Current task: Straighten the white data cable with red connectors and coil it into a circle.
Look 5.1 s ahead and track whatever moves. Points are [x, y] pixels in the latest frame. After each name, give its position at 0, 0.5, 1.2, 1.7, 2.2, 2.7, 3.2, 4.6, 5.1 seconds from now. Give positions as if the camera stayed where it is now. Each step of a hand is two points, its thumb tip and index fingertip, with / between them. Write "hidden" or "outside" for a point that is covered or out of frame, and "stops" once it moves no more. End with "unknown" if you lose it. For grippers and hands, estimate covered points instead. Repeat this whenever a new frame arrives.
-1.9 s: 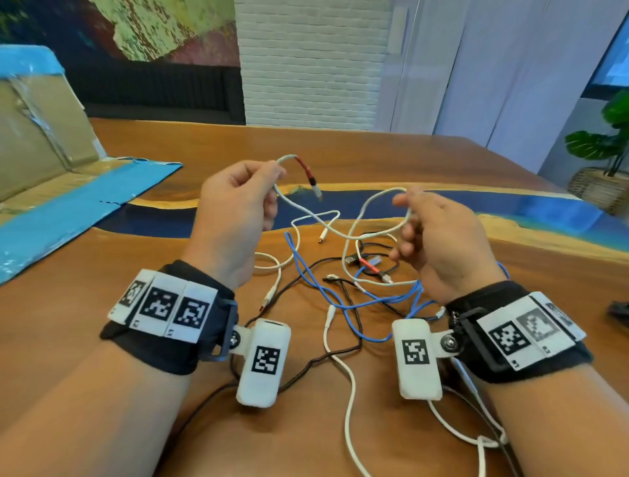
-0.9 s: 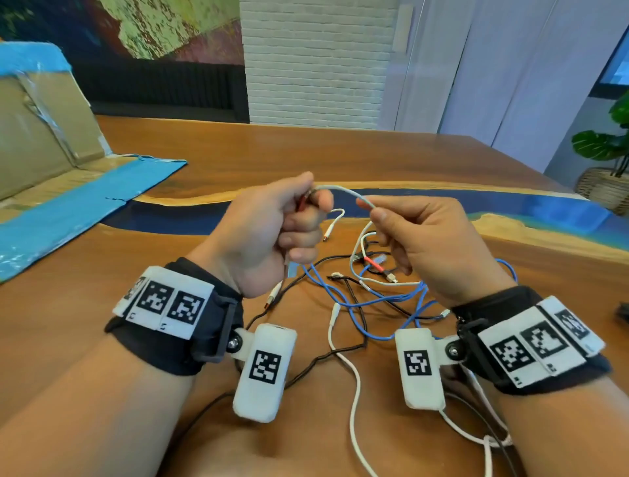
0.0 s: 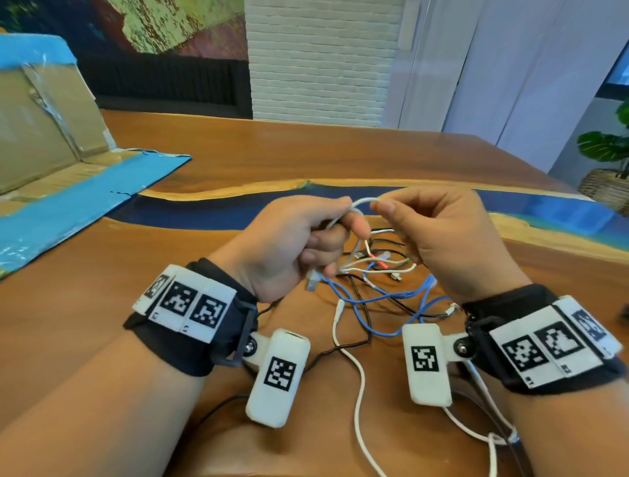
white data cable with red connectors: [364, 202] [322, 231] [338, 186] [340, 240] [343, 196] [347, 237] [356, 215] [365, 221] [360, 214]
left hand: [346, 197]/[369, 236] [308, 175]/[323, 164] [306, 150]/[349, 157] [360, 212]/[362, 261] [313, 153]/[340, 181] [357, 199]/[361, 263] [340, 174]/[344, 220] [348, 187]/[351, 222] [344, 192]/[350, 224]
right hand: [383, 202]/[374, 207] [329, 267]/[318, 290] [355, 238]/[331, 230] [363, 222]/[370, 237] [370, 226]/[356, 221] [383, 206]/[379, 205] [359, 216]/[346, 217] [373, 229]/[346, 189] [359, 235]/[363, 188]

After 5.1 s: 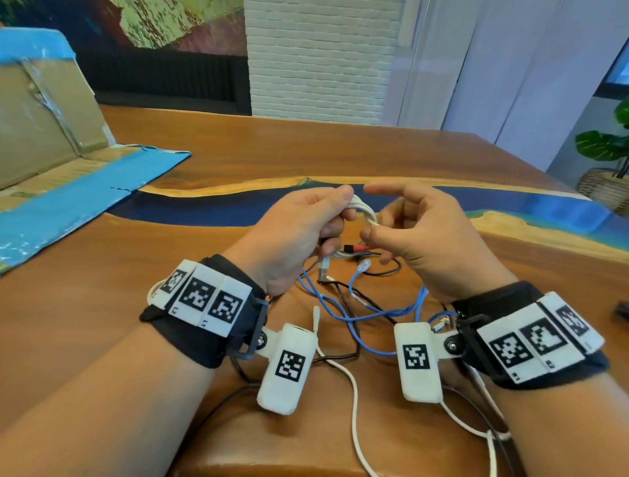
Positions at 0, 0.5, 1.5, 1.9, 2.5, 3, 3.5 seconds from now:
white data cable with red connectors: [361, 211] [350, 216] [358, 207] [349, 190] [346, 199] [354, 199] [349, 200]
left hand: [345, 190]/[350, 221] [334, 184]/[362, 201] [336, 174]/[353, 196] [344, 186]/[349, 184] [339, 201]/[341, 208] [344, 202]/[351, 202] [338, 198]/[343, 201]
right hand: [360, 231]/[363, 185] [384, 195]/[377, 169] [361, 208]/[348, 204] [357, 205]/[358, 197] [358, 207]/[371, 186] [368, 211]/[369, 192] [349, 225]/[344, 214]

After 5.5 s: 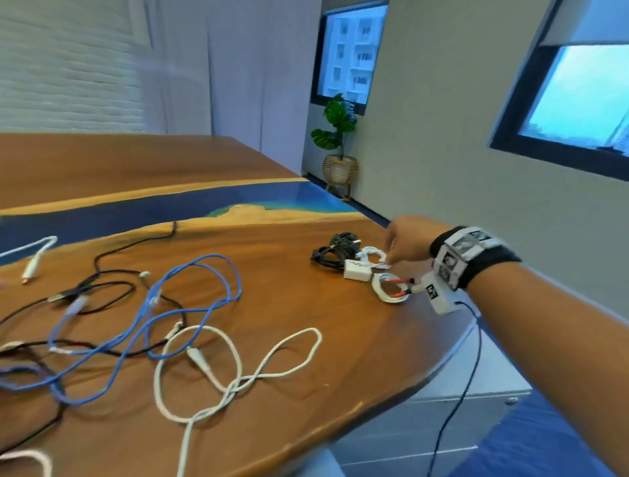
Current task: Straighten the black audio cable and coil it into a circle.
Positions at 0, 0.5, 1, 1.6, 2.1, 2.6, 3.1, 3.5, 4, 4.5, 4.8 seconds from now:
black audio cable: [98, 293] [98, 293] [32, 332] [23, 305] [24, 280] outside outside [15, 245] [5, 258] outside outside
blue ethernet cable: [133, 329] [133, 329] [96, 338] [87, 334] [64, 368] [64, 368] [64, 368] [37, 384] outside outside outside
right hand: [384, 264]/[386, 256] [69, 327]/[76, 318] [39, 332]/[24, 324] [25, 266]/[8, 265] [107, 232]/[78, 239] [18, 262]/[14, 268] [54, 249]/[51, 262] [32, 238]/[35, 247] [3, 289]/outside [10, 293]/outside [98, 243]/[67, 207]

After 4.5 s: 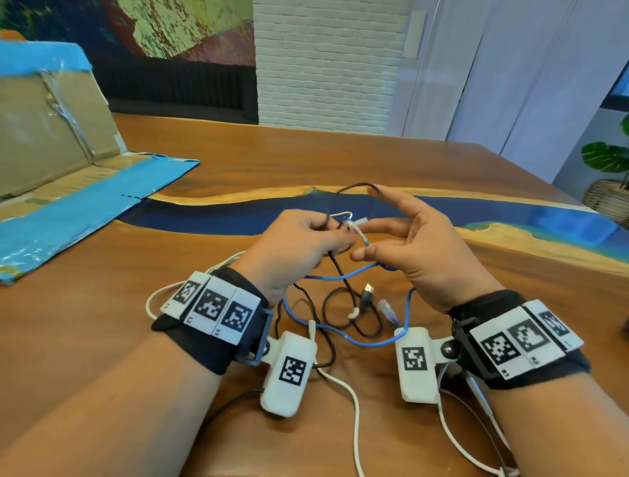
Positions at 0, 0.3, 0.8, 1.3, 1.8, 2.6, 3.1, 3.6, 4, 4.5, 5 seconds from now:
black audio cable: [336, 258] [323, 240] [387, 147] [346, 215] [360, 217] [367, 208] [386, 193] [368, 216] [390, 196] [345, 220] [387, 178]
blue ethernet cable: [354, 305] [378, 352] stops
left hand: [353, 231]/[342, 250] [323, 202]/[324, 208] [321, 201]/[330, 188] [311, 186]/[336, 199] [346, 209]/[354, 207] [353, 215]/[350, 230] [347, 213]/[363, 219] [356, 217]/[365, 222] [340, 229]/[348, 235] [339, 214]/[345, 212] [312, 185]/[306, 215]
right hand: [364, 256]/[370, 190] [415, 233]/[403, 197] [410, 200]/[402, 209] [448, 192]/[447, 165] [364, 226]/[369, 232] [394, 202]/[385, 202] [401, 206]/[445, 123] [371, 213]/[360, 228] [456, 188]/[445, 162] [356, 228]/[341, 218] [454, 193]/[441, 161]

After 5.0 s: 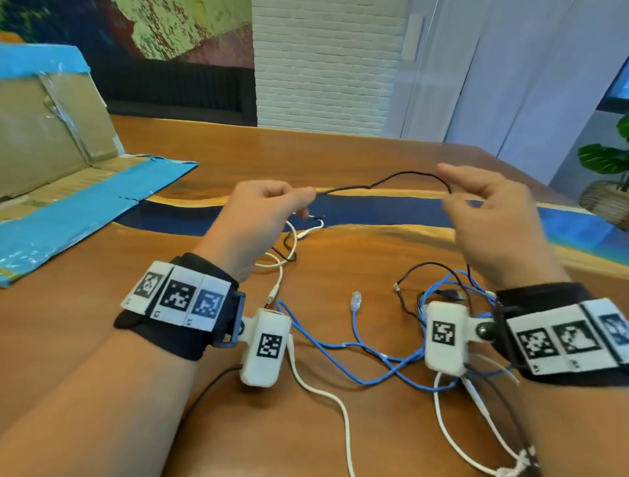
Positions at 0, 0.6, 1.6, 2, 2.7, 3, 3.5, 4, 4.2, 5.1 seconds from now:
black audio cable: [383, 181] [378, 190] [354, 231] [343, 205] [355, 242] [317, 217] [356, 231] [333, 212] [349, 222] [314, 226]
left hand: [308, 187]/[303, 217] [324, 189]/[316, 220] [344, 201]/[331, 239] [325, 180]/[358, 169] [349, 207]/[375, 238] [307, 169]/[322, 146] [342, 192]/[374, 230] [332, 202]/[353, 190] [348, 211]/[362, 243] [301, 175]/[319, 185]
right hand: [449, 195]/[437, 163] [434, 184]/[416, 187] [362, 225]/[350, 215] [362, 230]/[340, 222] [384, 207]/[380, 210] [343, 264]/[337, 274] [424, 191]/[411, 190] [350, 244]/[336, 240] [385, 220]/[369, 209] [342, 227]/[327, 268]

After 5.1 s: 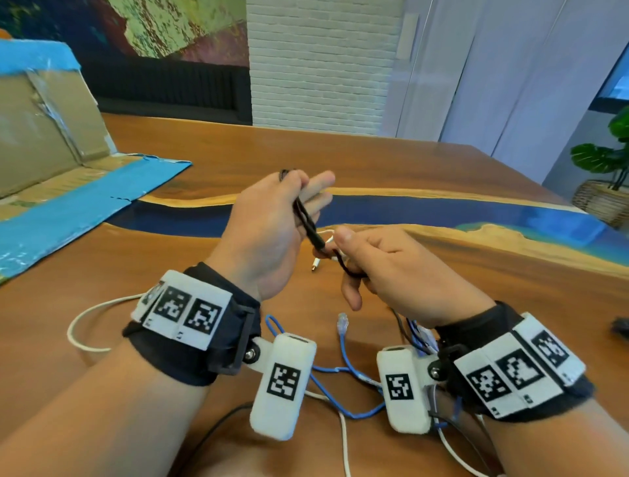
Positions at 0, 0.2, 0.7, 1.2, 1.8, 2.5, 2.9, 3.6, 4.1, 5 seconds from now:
black audio cable: [310, 226] [313, 223] [356, 260] [304, 215] [346, 237] [298, 199] [284, 194] [336, 234] [348, 234] [309, 200]
left hand: [296, 175]/[314, 185] [314, 191]/[325, 209] [359, 214]/[354, 261] [281, 173]/[311, 170] [342, 222]/[335, 254] [269, 162]/[292, 176] [256, 157]/[284, 153] [329, 189]/[336, 222] [341, 194]/[346, 226] [295, 157]/[317, 151]
right hand: [337, 228]/[322, 269] [321, 263]/[310, 218] [368, 215]/[368, 217] [340, 264]/[326, 268] [338, 251]/[348, 252] [353, 239]/[334, 229] [347, 241]/[323, 250] [341, 221]/[329, 228] [359, 217]/[344, 242] [333, 235]/[313, 246]

